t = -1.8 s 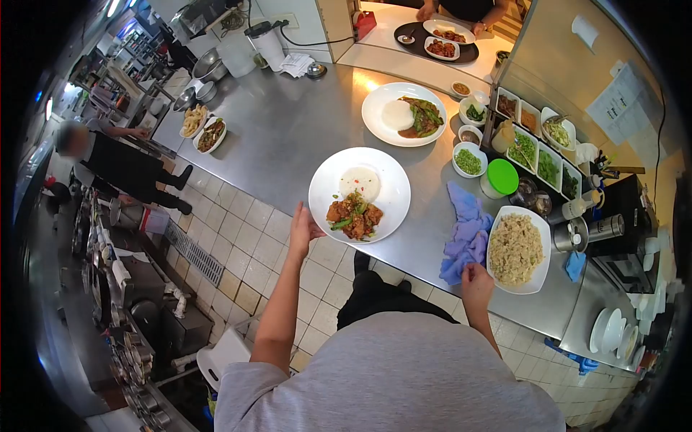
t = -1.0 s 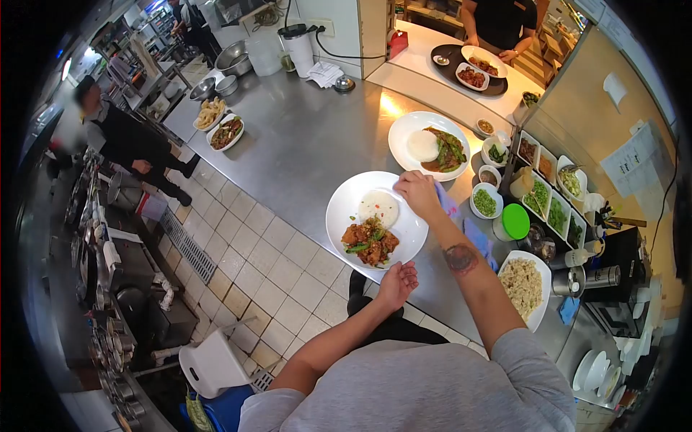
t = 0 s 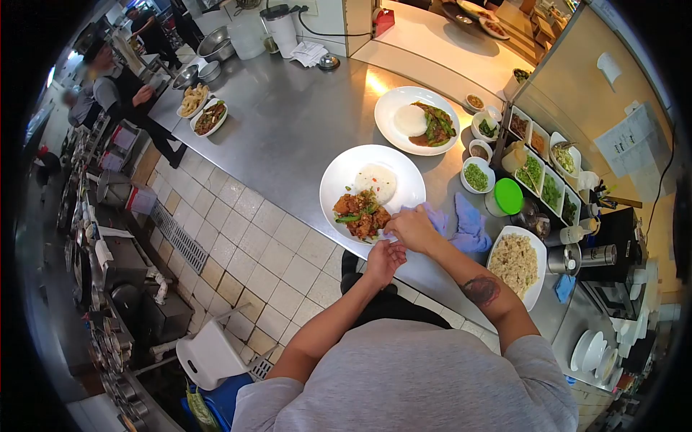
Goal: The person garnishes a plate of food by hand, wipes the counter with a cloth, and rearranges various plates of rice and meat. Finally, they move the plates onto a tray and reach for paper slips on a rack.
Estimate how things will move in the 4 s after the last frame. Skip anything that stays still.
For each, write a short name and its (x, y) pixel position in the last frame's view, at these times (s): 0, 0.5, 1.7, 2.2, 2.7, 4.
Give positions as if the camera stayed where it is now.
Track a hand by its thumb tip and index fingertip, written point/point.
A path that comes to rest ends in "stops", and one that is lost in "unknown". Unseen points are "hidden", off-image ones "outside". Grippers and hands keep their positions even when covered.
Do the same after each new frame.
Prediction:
white plate of fried chicken and rice: (373, 194) (376, 193) (383, 213) (380, 215) (371, 213) (314, 126)
white plate of beef, greens and rice: (417, 121) (417, 121) (417, 121) (417, 121) (417, 121) (416, 137)
purple cloth: (454, 225) (459, 227) (470, 221) (471, 220) (452, 210) (458, 223)
left hand: (385, 238)/(400, 243) (388, 234)/(400, 244) (335, 210)/(332, 211) (332, 203)/(330, 205) (324, 196)/(323, 195) (322, 180)/(333, 192)
right hand: (394, 233)/(389, 234) (478, 210)/(485, 212) (419, 199)/(420, 199) (424, 183)/(427, 176) (418, 169)/(417, 165) (408, 180)/(407, 181)

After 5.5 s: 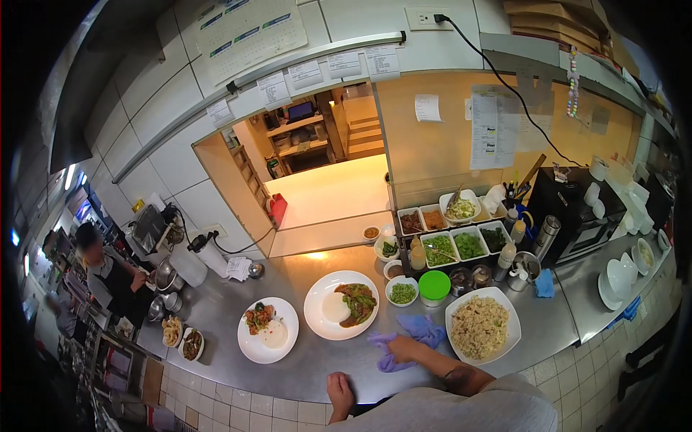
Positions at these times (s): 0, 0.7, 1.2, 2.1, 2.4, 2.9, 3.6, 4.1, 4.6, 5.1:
right hand: (394, 357)/(373, 341) (397, 356)/(379, 347) (387, 353)/(374, 343) (390, 357)/(374, 344) (392, 357)/(374, 342) (389, 356)/(371, 341) (390, 357)/(374, 341) (392, 357)/(374, 340) (392, 361)/(375, 343) (397, 362)/(387, 352)

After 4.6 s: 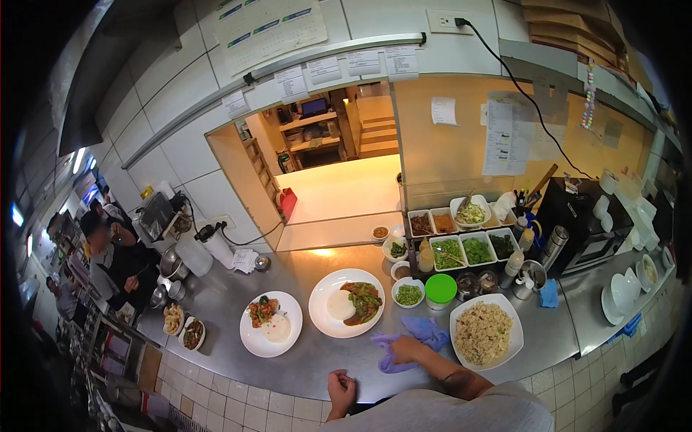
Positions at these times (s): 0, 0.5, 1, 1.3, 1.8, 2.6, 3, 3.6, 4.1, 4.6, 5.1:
white plate of fried chicken and rice: (271, 324) (271, 324) (271, 324) (271, 324) (271, 324) (267, 319) (288, 275) (321, 234) (324, 227) stops
white plate of beef, greens and rice: (347, 302) (347, 302) (347, 302) (347, 302) (347, 302) (346, 303) (342, 320) (328, 328) (299, 330) (253, 320) (247, 312)
left hand: (350, 380)/(344, 373) (350, 380)/(344, 374) (351, 381)/(344, 375) (350, 380)/(344, 375) (349, 380)/(342, 373) (274, 346)/(278, 344) (287, 299)/(291, 297) (315, 255)/(320, 255) (258, 300)/(256, 298) (270, 348)/(258, 346) (287, 357)/(270, 348)
right hand: (394, 362)/(378, 343) (399, 364)/(389, 353) (395, 364)/(389, 353) (395, 364)/(397, 356) (392, 365)/(395, 354) (369, 324)/(364, 328) (370, 342)/(365, 341) (352, 347)/(349, 347) (323, 348)/(318, 348) (296, 276)/(297, 271) (411, 100)/(412, 82)

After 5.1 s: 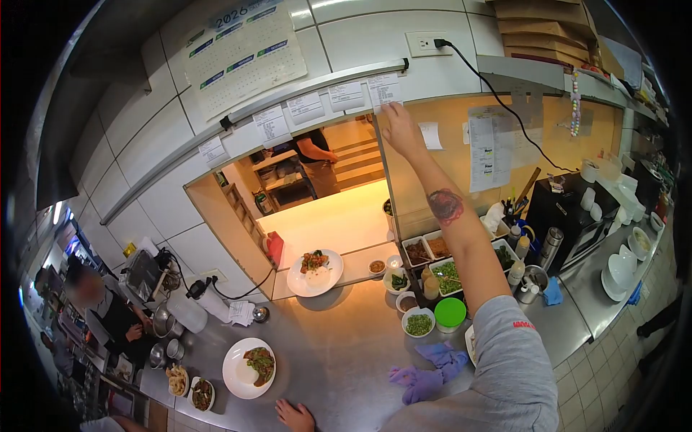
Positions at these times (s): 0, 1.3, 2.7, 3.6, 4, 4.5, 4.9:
white paper order slip: (347, 96) (347, 96) (347, 96) (345, 97) (317, 171) (215, 304) (237, 311)
left hand: (300, 407)/(281, 401) (299, 406)/(284, 401) (299, 406)/(284, 401) (299, 406)/(283, 401) (297, 406)/(280, 401) (254, 412)/(243, 402) (179, 403)/(182, 404)
right hand: (388, 127)/(386, 108) (389, 119)/(384, 98) (378, 119)/(369, 94) (350, 96)/(362, 90) (324, 176)/(316, 166) (217, 313)/(213, 301) (236, 308)/(238, 304)

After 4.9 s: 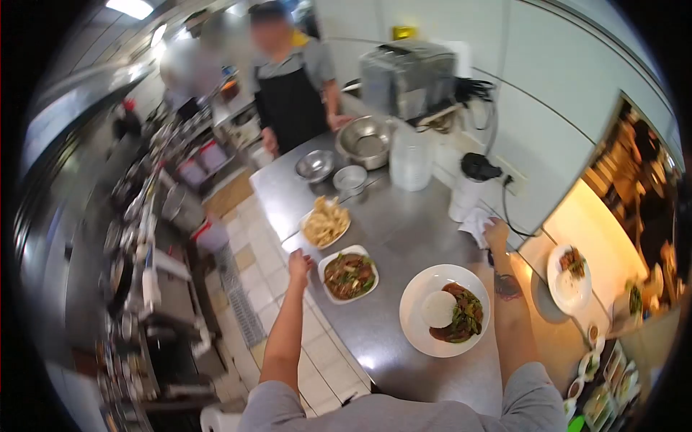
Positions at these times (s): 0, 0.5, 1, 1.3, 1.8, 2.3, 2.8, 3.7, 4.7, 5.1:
square white bowl of fried strips: (325, 224) (320, 224) (319, 262) (431, 401) outside outside outside outside outside outside
left hand: (299, 252)/(299, 251) (298, 225)/(303, 223) (286, 265)/(288, 255) (397, 396)/(397, 385) outside outside outside outside outside outside
right hand: (482, 221)/(486, 218) (515, 380)/(523, 372) outside outside outside outside outside outside outside outside

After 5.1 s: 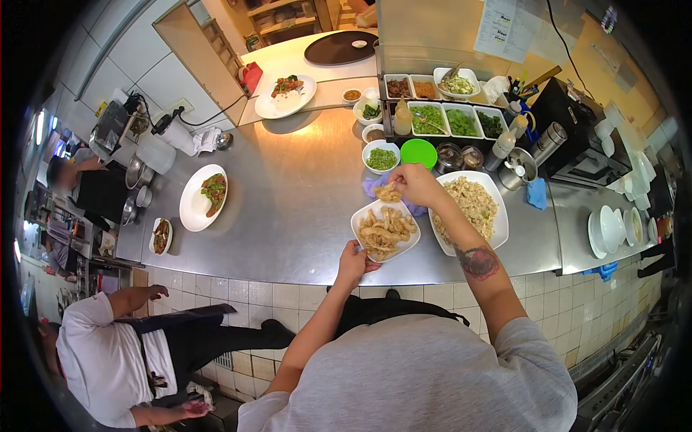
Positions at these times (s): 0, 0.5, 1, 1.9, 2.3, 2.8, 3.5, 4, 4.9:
purple cloth: (381, 187) (381, 187) (381, 187) (381, 187) (381, 187) (402, 192) (379, 196) (373, 201) (392, 199)
square white bowl of fried strips: (386, 230) (386, 229) (385, 231) (374, 225) (372, 223) (372, 221) (338, 238) (317, 213) (315, 207)
left hand: (365, 250)/(364, 243) (366, 248)/(364, 242) (366, 248)/(363, 243) (351, 243)/(353, 237) (347, 236)/(348, 231) (372, 249)/(367, 243) (332, 262)/(328, 249) (295, 239)/(294, 230) (175, 247)/(175, 250)
right hand: (397, 185)/(394, 182) (400, 208)/(398, 203) (396, 217)/(379, 215) (376, 208)/(368, 201) (389, 208)/(379, 204) (417, 204)/(417, 200) (393, 210)/(397, 194) (386, 222)/(379, 211) (339, 213)/(337, 219)

